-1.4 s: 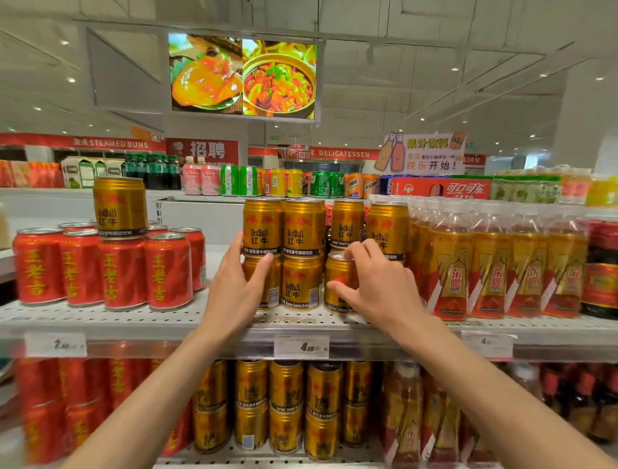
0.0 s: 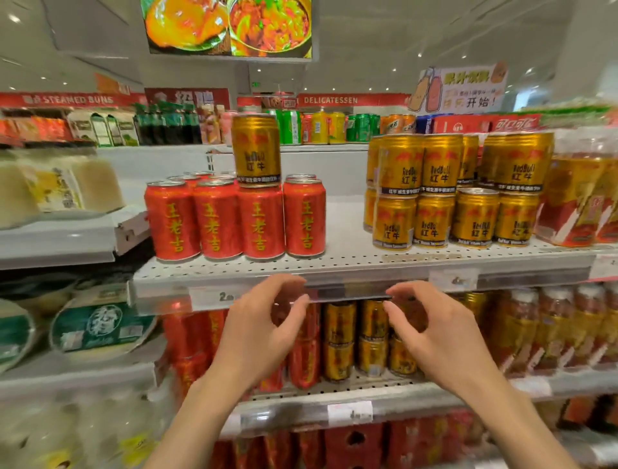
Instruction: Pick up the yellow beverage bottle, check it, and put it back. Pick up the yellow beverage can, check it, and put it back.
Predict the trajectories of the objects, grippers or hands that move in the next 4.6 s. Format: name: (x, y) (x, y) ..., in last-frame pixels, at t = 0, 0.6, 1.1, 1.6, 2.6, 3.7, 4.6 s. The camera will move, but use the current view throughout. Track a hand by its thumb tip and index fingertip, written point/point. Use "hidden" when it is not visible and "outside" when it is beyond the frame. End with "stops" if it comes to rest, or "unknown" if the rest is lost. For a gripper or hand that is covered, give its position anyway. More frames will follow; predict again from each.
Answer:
gold Red Bull can: (256, 150) (256, 150) (258, 150) (269, 178) (517, 228) (488, 165) (479, 167)
left hand: (306, 298)/(306, 286) (208, 201)/(210, 176) (210, 199)/(214, 183) (257, 213)/(241, 166) (534, 262)/(504, 220) (431, 191)/(387, 166) (430, 195)/(388, 173)
right hand: (386, 309)/(386, 296) (265, 153)/(277, 128) (242, 130)/(267, 113) (267, 159)/(300, 159) (569, 215)/(579, 211) (493, 157)/(508, 131) (489, 174)/(502, 134)

